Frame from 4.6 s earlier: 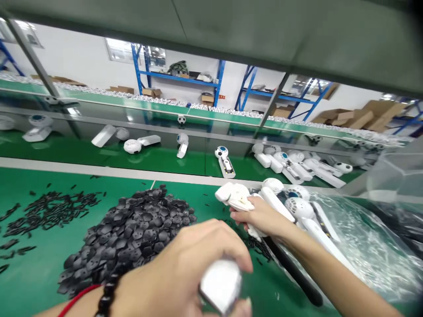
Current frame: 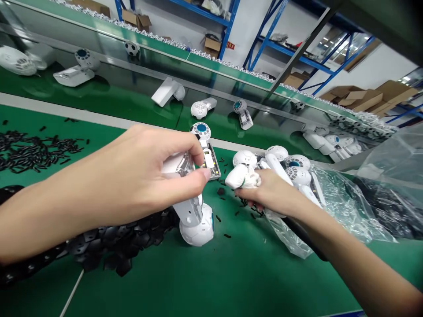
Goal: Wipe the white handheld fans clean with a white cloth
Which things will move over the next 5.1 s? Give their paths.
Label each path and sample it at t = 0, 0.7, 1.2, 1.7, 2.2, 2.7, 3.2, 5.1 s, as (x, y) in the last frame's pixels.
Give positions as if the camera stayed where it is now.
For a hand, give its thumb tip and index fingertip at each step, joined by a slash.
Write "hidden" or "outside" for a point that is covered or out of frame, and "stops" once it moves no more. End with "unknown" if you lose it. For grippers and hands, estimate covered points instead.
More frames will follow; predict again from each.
mallet wrapped in white cloth: (243, 179) (204, 149) (218, 192) (230, 168) (235, 184) (226, 193) (188, 192) (267, 179)
white soccer-ball handheld fan: (190, 203) (200, 202) (172, 202) (169, 202) (166, 203) hidden hidden (131, 218)
left hand: (204, 174)/(197, 174) (204, 173)/(196, 175) (198, 167)/(191, 175) (193, 165)/(187, 172) (185, 166)/(180, 175) unknown
right hand: (235, 192)/(241, 194) (197, 160)/(204, 152) (227, 196)/(230, 196) (227, 182)/(230, 179) (223, 194)/(222, 183) (217, 209)/(225, 206) (192, 200)/(194, 203) (227, 196)/(236, 195)

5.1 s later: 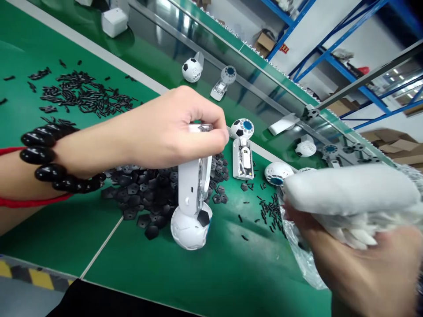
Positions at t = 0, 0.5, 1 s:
mallet wrapped in white cloth: (350, 203) (229, 193) (252, 197)
white soccer-ball handheld fan: (194, 189) (189, 196) (209, 209)
left hand: (222, 138)/(216, 154) (212, 144)/(187, 150) (217, 221)/(223, 181)
right hand: (283, 202)/(292, 204) (202, 213)/(212, 213) (232, 217)/(236, 215)

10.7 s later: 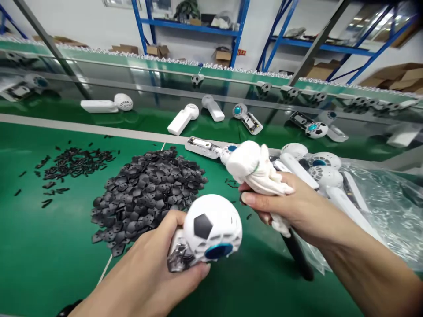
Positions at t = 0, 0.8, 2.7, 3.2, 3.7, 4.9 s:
mallet wrapped in white cloth: (258, 174) (260, 168) (294, 156) hidden hidden (208, 142)
white soccer-ball handheld fan: (202, 236) (209, 219) (206, 196) (163, 236) (162, 236) (171, 202)
left hand: (202, 256)/(197, 231) (258, 248)/(229, 176) (231, 219)/(197, 161) (158, 171)/(180, 175) (153, 170)/(177, 171) (218, 198)/(186, 144)
right hand: (237, 200)/(240, 194) (222, 241)/(220, 204) (268, 182)/(277, 169) unknown

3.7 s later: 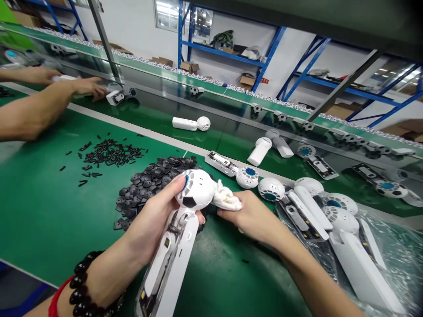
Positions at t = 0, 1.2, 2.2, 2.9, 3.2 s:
mallet wrapped in white cloth: hidden (248, 166) (246, 170) outside (372, 127)
white soccer-ball handheld fan: (180, 238) (204, 209) (182, 221) (200, 124) (190, 123)
left hand: (187, 176)/(202, 181) (253, 216)/(222, 161) (220, 184)/(207, 169) (209, 131)/(208, 116) (225, 138)/(223, 131)

